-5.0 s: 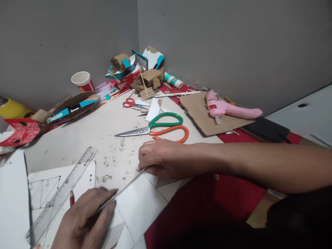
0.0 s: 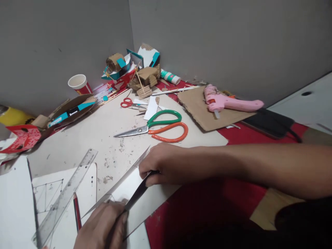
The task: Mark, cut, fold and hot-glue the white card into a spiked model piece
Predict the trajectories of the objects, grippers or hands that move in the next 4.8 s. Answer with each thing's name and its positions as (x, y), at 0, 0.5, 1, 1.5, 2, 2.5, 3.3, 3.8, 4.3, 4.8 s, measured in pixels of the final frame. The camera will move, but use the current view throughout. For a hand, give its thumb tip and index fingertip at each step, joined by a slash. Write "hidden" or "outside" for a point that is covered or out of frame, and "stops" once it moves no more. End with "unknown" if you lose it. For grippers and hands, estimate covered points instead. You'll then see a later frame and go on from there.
white card cutout with pointed flaps: (127, 190) (136, 185) (133, 191) (130, 202) (129, 211) (122, 211) (123, 215) (126, 215) (128, 212) (125, 210)
right hand: (151, 183)/(153, 186) (152, 163)/(143, 155) (162, 171)/(166, 179) (147, 199)/(156, 195) (120, 179)/(118, 181) (117, 180)/(114, 180) (101, 179)/(106, 182) (105, 178)/(110, 183) (107, 179)/(108, 181) (108, 173)/(110, 176)

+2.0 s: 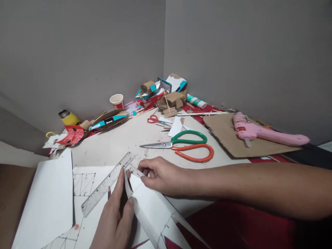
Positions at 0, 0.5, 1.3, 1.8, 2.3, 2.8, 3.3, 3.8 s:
left hand: (130, 195)/(124, 169) (126, 181)/(125, 164) (125, 176)/(128, 166) unknown
right hand: (146, 181)/(144, 181) (145, 179)/(144, 178) (134, 174)/(134, 180) (136, 175)/(137, 182) (136, 177)/(136, 180) (138, 171)/(138, 176) stops

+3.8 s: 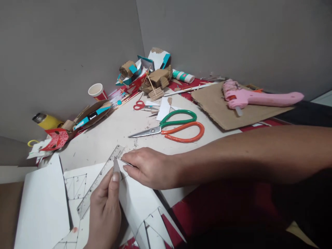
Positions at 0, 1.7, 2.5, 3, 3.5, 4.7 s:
left hand: (119, 172)/(121, 163) (114, 175)/(120, 161) (116, 182)/(115, 177) (121, 182)/(122, 179) (121, 179)/(122, 173) (113, 178)/(118, 177)
right hand: (124, 169)/(126, 172) (122, 168)/(135, 172) (127, 170)/(124, 174) (128, 172)/(132, 173) (126, 171)/(133, 173) (117, 168)/(119, 179)

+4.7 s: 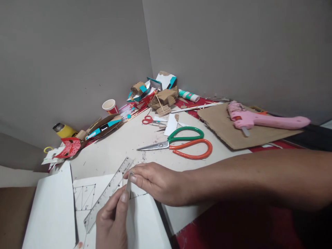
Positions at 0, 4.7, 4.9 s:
white card cutout with pointed flaps: (146, 218) (152, 214) (156, 215)
pink hot glue gun: (258, 120) (156, 150) (150, 157)
right hand: (130, 179)/(130, 190) (148, 174)/(148, 172) (147, 174)/(129, 161)

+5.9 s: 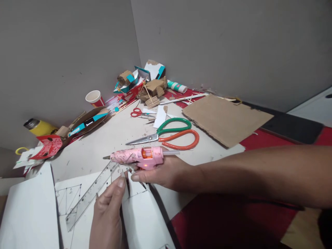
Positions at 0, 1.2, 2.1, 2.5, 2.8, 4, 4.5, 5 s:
pink hot glue gun: (140, 156) (137, 158) (138, 158) (138, 160) (138, 160) (168, 196) (165, 190) (163, 186)
left hand: (126, 176)/(124, 172) (129, 178)/(128, 171) (130, 177)/(129, 173) (130, 177)/(127, 170) (128, 179)/(127, 173) (119, 182)/(126, 178) (135, 181)/(130, 176) (130, 179)/(126, 172)
right hand: (130, 178)/(121, 171) (131, 179)/(125, 172) (132, 180)/(119, 171) (129, 183)/(112, 168) (131, 179)/(114, 161) (174, 208)/(176, 203) unknown

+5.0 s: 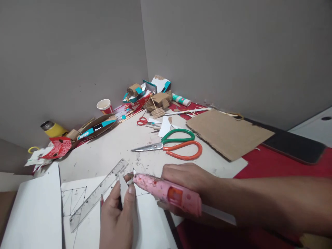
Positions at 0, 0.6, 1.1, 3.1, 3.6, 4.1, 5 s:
white card cutout with pointed flaps: (149, 219) (151, 219) (150, 221) (153, 218) (152, 218) (152, 216) (143, 217)
pink hot glue gun: (167, 193) (162, 187) (163, 188) hidden hidden (171, 163) (162, 162)
left hand: (137, 182)/(132, 176) (134, 181)/(139, 182) (134, 181)/(138, 181) (140, 187)/(138, 190) (141, 187)/(138, 190) (139, 187)/(136, 190) (117, 187)/(119, 188)

